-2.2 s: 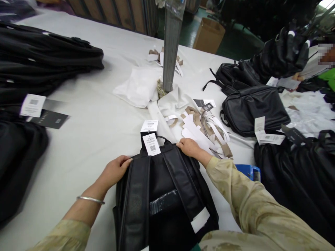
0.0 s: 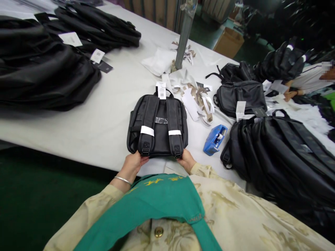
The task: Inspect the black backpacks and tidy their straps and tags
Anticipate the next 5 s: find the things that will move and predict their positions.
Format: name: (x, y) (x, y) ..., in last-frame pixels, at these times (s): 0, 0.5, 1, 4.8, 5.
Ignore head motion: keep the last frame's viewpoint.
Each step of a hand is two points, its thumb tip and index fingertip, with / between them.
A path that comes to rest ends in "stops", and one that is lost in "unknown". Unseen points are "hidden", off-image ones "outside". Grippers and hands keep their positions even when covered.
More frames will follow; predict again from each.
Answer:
black backpack with white-banded straps: (159, 127) (157, 128) (148, 133) hidden hidden
black backpack with loose straps: (297, 150) (297, 150) (297, 150) (147, 127) (147, 131)
left hand: (144, 147)/(145, 150) (137, 149)/(134, 151) (139, 155)/(143, 152) (125, 123)/(123, 123) (121, 132)/(119, 128)

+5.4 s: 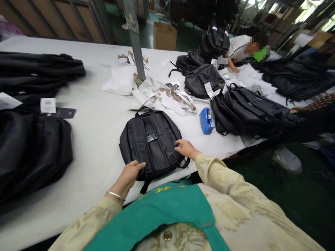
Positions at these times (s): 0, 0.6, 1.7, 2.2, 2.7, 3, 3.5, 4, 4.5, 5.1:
black backpack with loose straps: (151, 144) (151, 146) (165, 143) (161, 144) (158, 137) (157, 133) (157, 131) (157, 130) (156, 127) (156, 126)
right hand: (177, 149)/(177, 142) (170, 158)/(172, 153) (173, 120)/(178, 123) (155, 113)/(156, 113) (156, 111)/(156, 111) (156, 106)/(158, 107) (156, 106)/(157, 109) (155, 106)/(157, 107) (159, 105)/(159, 105) (156, 107)/(156, 109)

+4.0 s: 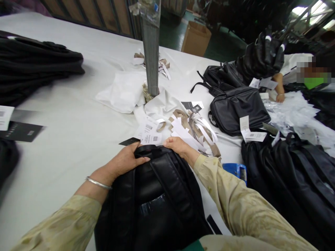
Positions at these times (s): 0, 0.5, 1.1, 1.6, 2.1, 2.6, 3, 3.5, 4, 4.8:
black backpack with loose straps: (153, 202) (152, 201) (152, 198) (152, 197) (153, 197) (152, 199) (152, 201) (152, 199) (150, 194) (151, 198)
left hand: (149, 158)/(148, 150) (147, 159)/(145, 156) (152, 157)/(150, 158) (152, 156)/(150, 156) (152, 153)/(154, 150) (135, 159)/(132, 158) (122, 165)/(117, 162) (132, 161)/(127, 160) (144, 161)/(144, 149) (133, 156)/(125, 164)
right hand: (162, 145)/(165, 146) (169, 150)/(168, 148) (163, 148)/(164, 148) (163, 147)/(166, 148) (160, 154)/(156, 148) (172, 150)/(173, 151) (172, 147)/(172, 150) (168, 144)/(169, 148) (159, 151)/(161, 146) (163, 146)/(164, 142)

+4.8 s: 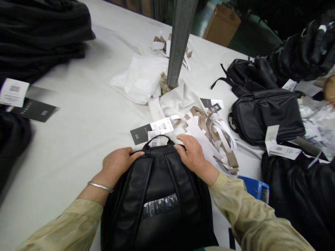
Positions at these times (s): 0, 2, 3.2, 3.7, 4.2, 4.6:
black backpack with loose straps: (159, 202) (172, 163) (172, 163) (172, 163) (157, 187) (156, 208)
right hand: (176, 146)/(177, 141) (181, 228)/(179, 206) unknown

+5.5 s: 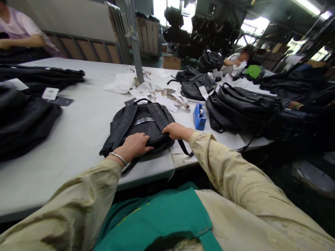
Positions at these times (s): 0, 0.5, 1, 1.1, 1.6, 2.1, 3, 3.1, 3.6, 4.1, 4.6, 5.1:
left hand: (152, 147)/(147, 142) (147, 136)/(145, 138) (158, 142)/(152, 140) (165, 140)/(158, 138) (165, 132)/(161, 132) (162, 136)/(163, 135) (120, 146)/(125, 145) (119, 146)/(126, 145) (154, 151)/(156, 139) (143, 146)/(145, 138) (140, 144)/(140, 139) (161, 118)/(161, 125)
right hand: (171, 135)/(162, 136) (174, 135)/(172, 132) (168, 140)/(168, 138) (167, 139)/(167, 138) (174, 137)/(173, 137) (171, 132)/(168, 130) (166, 137)/(165, 129) (167, 136)/(165, 130) (169, 139)/(166, 130) (152, 140)/(151, 131) (169, 139)/(169, 135) (168, 128)/(166, 130)

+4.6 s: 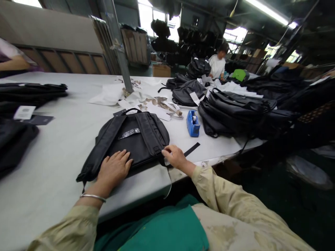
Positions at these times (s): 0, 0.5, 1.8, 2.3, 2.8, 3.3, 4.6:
black backpack with loose straps: (131, 142) (128, 142) (115, 155) (112, 153) (111, 158) (130, 157) (127, 151)
left hand: (131, 160)/(132, 154) (152, 131)/(153, 137) (139, 128)/(150, 127) (138, 123)/(147, 123) (133, 113)/(145, 113) (117, 92)/(132, 94) (145, 169)/(147, 166)
right hand: (163, 151)/(163, 147) (160, 141)/(159, 143) (154, 141)/(152, 142) (147, 136)/(148, 138) (141, 129)/(143, 131) (145, 140)/(145, 140) (149, 142)/(141, 142)

